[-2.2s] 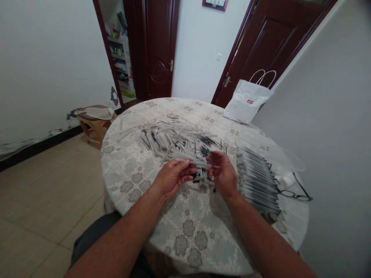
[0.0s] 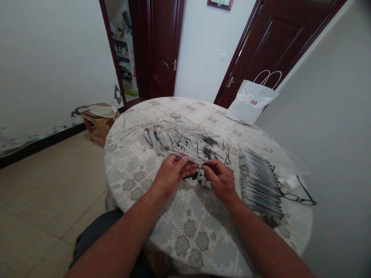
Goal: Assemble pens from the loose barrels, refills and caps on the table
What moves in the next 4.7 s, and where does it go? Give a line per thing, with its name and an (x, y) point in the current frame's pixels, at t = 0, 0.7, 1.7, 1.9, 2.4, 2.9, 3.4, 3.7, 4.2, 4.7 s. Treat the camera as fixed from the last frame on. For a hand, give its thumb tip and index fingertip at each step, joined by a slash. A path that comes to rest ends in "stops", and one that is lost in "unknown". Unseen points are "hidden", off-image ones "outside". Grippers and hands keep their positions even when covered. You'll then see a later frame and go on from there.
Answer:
translucent pen with refill: (187, 158) (189, 159) (189, 159) (188, 159) (189, 161) (214, 152) (217, 154) (215, 152) (201, 158) (197, 159)
translucent pen cap: hidden hidden hidden hidden hidden hidden hidden (209, 184) (172, 147) (173, 148)
left hand: (190, 157)/(185, 157) (191, 158)/(187, 158) (190, 159)/(187, 158) (190, 159)/(188, 159) (192, 160)/(190, 162) (193, 171)/(194, 171) (207, 192)/(207, 190) (206, 194)/(206, 195) (174, 147)/(175, 148) (176, 149)/(173, 149)
right hand: (204, 168)/(204, 166) (208, 166)/(204, 175) (206, 168)/(204, 171) (206, 169)/(205, 176) (206, 168)/(204, 178) (219, 159)/(217, 159) (220, 158)/(219, 158) (219, 159)/(218, 158) (212, 165)/(210, 164) (208, 168)/(207, 166)

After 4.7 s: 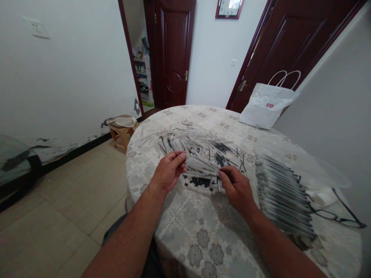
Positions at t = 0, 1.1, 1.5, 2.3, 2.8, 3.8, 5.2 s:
translucent pen with refill: (209, 165) (206, 166) (204, 169) (214, 175) (283, 193) hidden hidden
translucent pen cap: (185, 155) (187, 156) (189, 157) (204, 170) (267, 187) hidden hidden
translucent pen barrel: hidden hidden hidden hidden hidden (199, 173) (180, 156)
left hand: (187, 155)/(185, 155) (186, 154)/(187, 153) (189, 156)/(191, 157) (210, 171)/(207, 167) (204, 167)/(201, 165) (192, 174)/(195, 171) (182, 154)/(179, 153)
right hand: (220, 175)/(219, 173) (217, 177)/(217, 174) (215, 180)/(211, 174) (218, 180)/(216, 179) (293, 200)/(289, 200) (236, 176)/(234, 175) (240, 163)/(238, 171)

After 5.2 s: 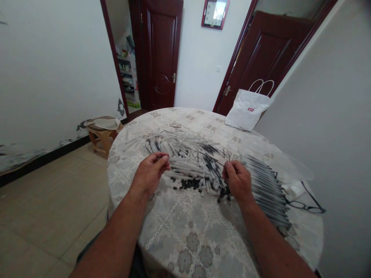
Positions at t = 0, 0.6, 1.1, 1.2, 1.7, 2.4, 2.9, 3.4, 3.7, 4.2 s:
translucent pen barrel: (168, 160) (166, 159) (166, 160) (166, 159) (189, 169) (172, 161) (170, 163) (186, 167) stops
thin black ink refill: (216, 161) (215, 160) (215, 161) (215, 160) (199, 175) hidden hidden hidden hidden hidden
small black pen tip: hidden hidden hidden hidden hidden (198, 188) (198, 186) (206, 171) (204, 171) (201, 174)
left hand: (171, 158)/(167, 157) (168, 157)/(166, 155) (170, 158)/(167, 155) (169, 158)/(166, 154) (186, 166)/(185, 164) (177, 160)/(175, 162) (179, 162)/(177, 162) (184, 164)/(182, 166) (187, 167)/(186, 167) (188, 166)/(186, 167)
right hand: (227, 164)/(225, 172) (224, 168)/(224, 175) (223, 168)/(223, 177) (223, 169)/(223, 177) (206, 180)/(208, 182) (200, 191)/(202, 192) (202, 191)/(202, 193) (207, 172)/(206, 171) (206, 173)/(204, 170) (201, 176)/(203, 174)

